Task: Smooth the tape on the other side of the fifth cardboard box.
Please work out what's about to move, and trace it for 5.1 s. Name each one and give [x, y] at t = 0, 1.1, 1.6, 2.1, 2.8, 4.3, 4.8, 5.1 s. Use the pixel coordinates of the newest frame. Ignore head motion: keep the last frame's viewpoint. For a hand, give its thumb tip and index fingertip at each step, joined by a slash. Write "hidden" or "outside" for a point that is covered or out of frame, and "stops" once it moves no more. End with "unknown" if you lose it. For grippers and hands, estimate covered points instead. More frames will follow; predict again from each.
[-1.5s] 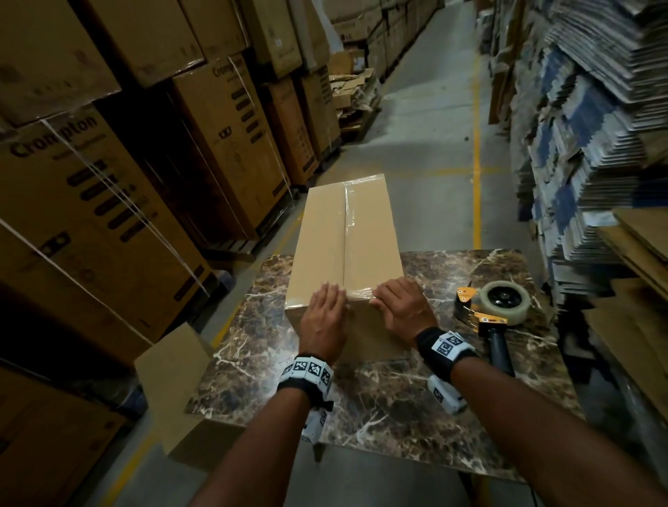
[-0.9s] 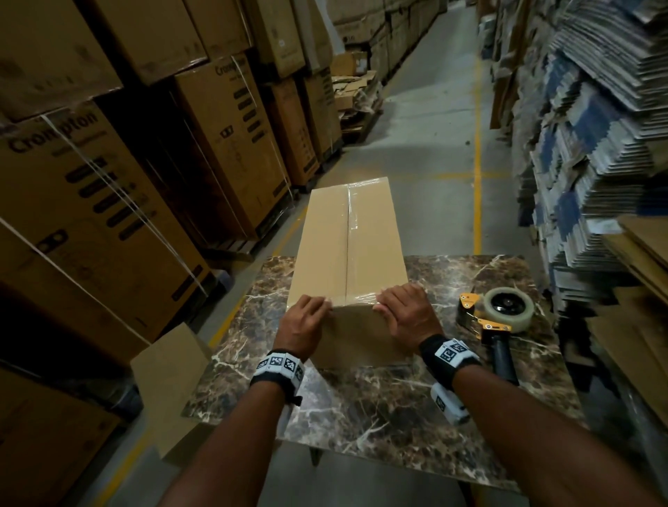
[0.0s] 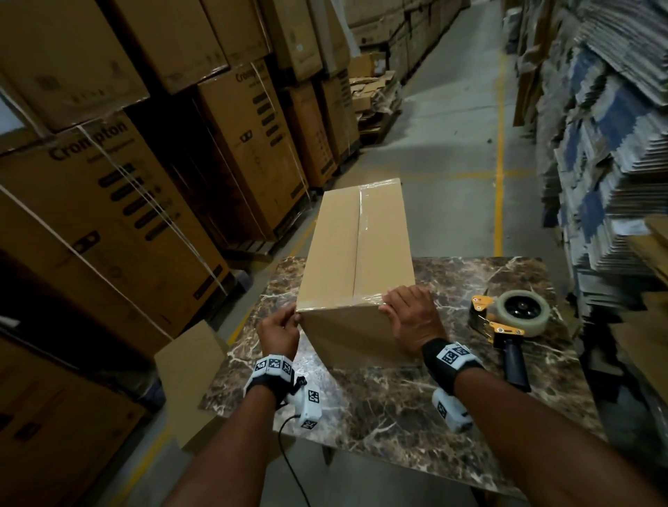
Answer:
brown cardboard box: [357, 270] [358, 271] [358, 270] [359, 271] [357, 272] [353, 289] [359, 279] [360, 278]
left hand: [297, 317]/[298, 305] [307, 307]/[303, 312] [299, 305]/[290, 310] [301, 304]/[294, 311] [299, 305]/[297, 313] [281, 244]/[273, 259] [317, 238]/[309, 253] [321, 246]/[323, 263]
right hand: [386, 302]/[388, 299] [383, 305]/[388, 301] [319, 318]/[317, 308] [319, 314]/[328, 312] [398, 303]/[403, 301] [400, 237]/[420, 253] [387, 223]/[392, 257] [374, 243]/[388, 278]

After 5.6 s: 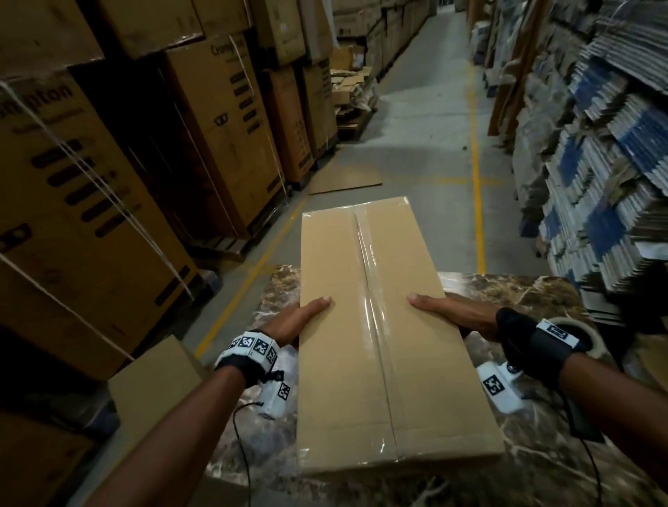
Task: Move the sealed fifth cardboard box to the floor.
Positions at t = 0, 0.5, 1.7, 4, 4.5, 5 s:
brown cardboard box: [378, 324] [254, 391] outside outside stops
left hand: [332, 295]/[329, 305] [175, 393]/[188, 381] outside outside outside [59, 455]/[62, 459]
right hand: [411, 294]/[411, 312] [286, 356]/[291, 341] outside outside outside [157, 371]/[152, 375]

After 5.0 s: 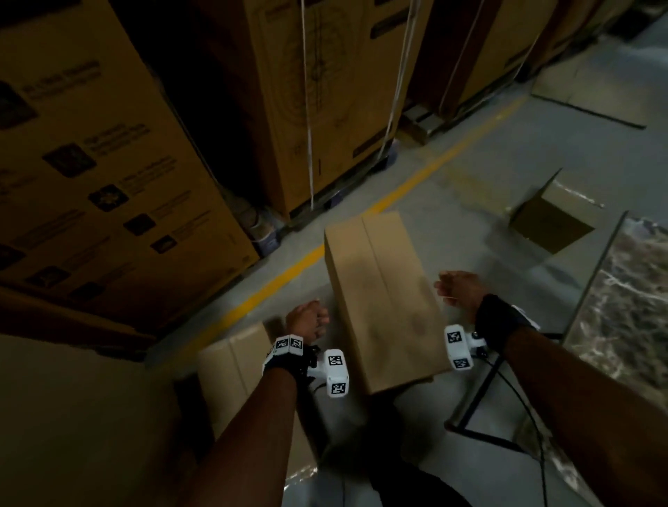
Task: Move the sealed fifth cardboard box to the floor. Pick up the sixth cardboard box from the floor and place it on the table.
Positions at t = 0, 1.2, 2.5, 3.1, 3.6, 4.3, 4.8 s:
brown cardboard box: [384, 298] [378, 290] hidden outside outside outside outside
left hand: [318, 302]/[322, 310] [363, 297]/[347, 304] unknown
right hand: [448, 275]/[445, 277] [417, 298]/[416, 305] unknown

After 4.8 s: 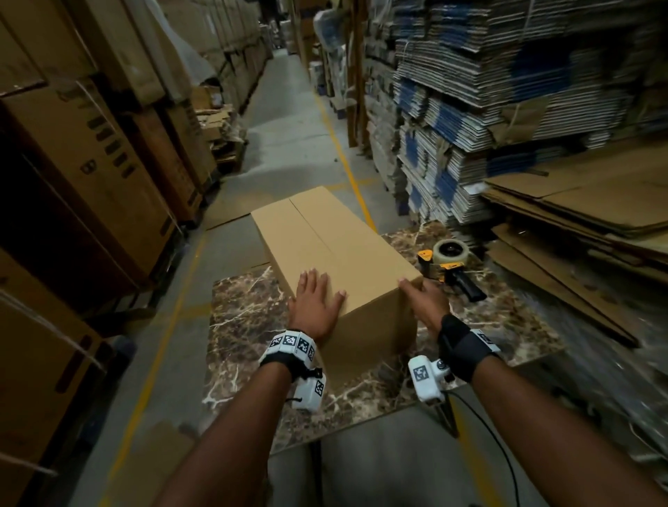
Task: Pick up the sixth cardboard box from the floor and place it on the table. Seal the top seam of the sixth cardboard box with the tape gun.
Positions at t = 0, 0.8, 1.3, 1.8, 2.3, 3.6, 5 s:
brown cardboard box: [336, 274] [308, 282] [307, 284] [307, 284] [306, 283] [314, 296] [335, 295]
orange and black tape gun: [447, 263] [447, 263] [453, 269] [461, 276] [479, 258] [513, 213] [305, 203]
left hand: [341, 290]/[323, 272] [352, 282]/[318, 275] [351, 283]/[317, 274] [350, 283]/[317, 275] [346, 284]/[315, 277] [385, 276]/[345, 275] [259, 219]/[282, 233]
right hand: [398, 275]/[403, 288] [428, 257]/[427, 268] unknown

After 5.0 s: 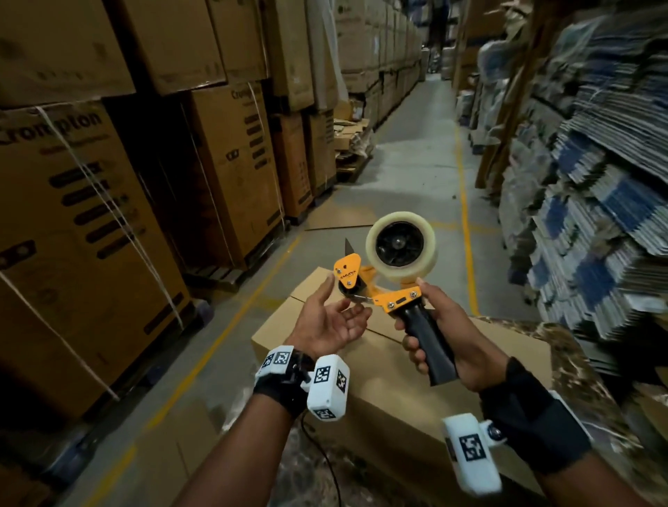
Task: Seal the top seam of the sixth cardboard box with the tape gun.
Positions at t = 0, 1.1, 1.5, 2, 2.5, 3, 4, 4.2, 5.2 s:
brown cardboard box: [402, 382] [402, 382] [402, 382] [402, 382] [402, 382] [402, 382] [396, 372] [389, 373] [401, 375]
orange and black tape gun: [395, 284] [388, 263] [379, 272] [371, 281] [364, 292] [353, 297] [352, 301] [351, 302] [378, 316]
left hand: [337, 276]/[358, 298] [339, 284]/[342, 282] [327, 281]/[333, 279] [299, 281]/[294, 267] [289, 282]/[283, 265] [288, 286]/[280, 269] [289, 299]/[286, 298] [295, 288]/[291, 300] [301, 294]/[290, 304]
right hand: [416, 279]/[400, 329] [409, 258]/[397, 305] [397, 268]/[391, 306] [392, 280]/[386, 315] [385, 290]/[385, 325] [374, 295]/[380, 327] [371, 298]/[372, 326] [372, 301]/[370, 329] [403, 323]/[416, 350]

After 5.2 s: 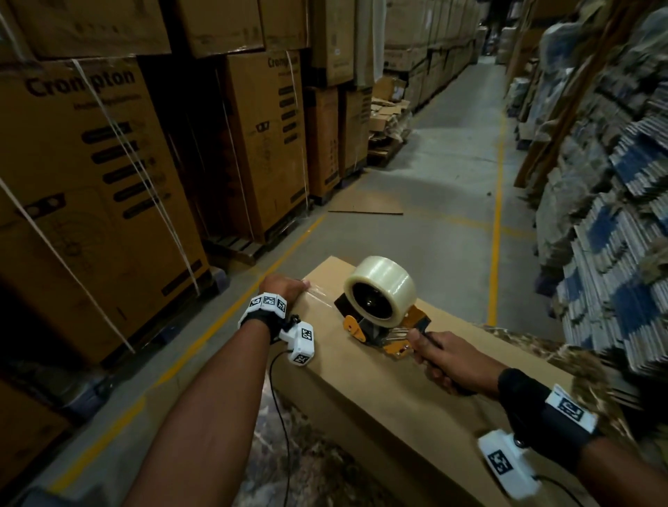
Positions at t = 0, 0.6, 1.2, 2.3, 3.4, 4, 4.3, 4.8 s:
brown cardboard box: [402, 378] [412, 400] [424, 415] [426, 397] [427, 406] [441, 390] [473, 395] [531, 383]
orange and black tape gun: [384, 319] [417, 334] [417, 341] [459, 350] [555, 397] [528, 380] [571, 416] [555, 410]
left hand: [309, 281]/[297, 290] [330, 307]/[323, 287] [358, 334]/[357, 310] [392, 351]/[385, 317] [509, 457]/[462, 358] [464, 426]/[446, 341] [464, 420]/[444, 340] [467, 398]/[448, 328]
right hand: [409, 331]/[420, 360] [449, 350]/[458, 383] [448, 353]/[460, 383] [493, 373]/[505, 402] [610, 422]/[615, 462] [581, 402]/[581, 439] [633, 448]/[629, 482] [581, 419]/[565, 473]

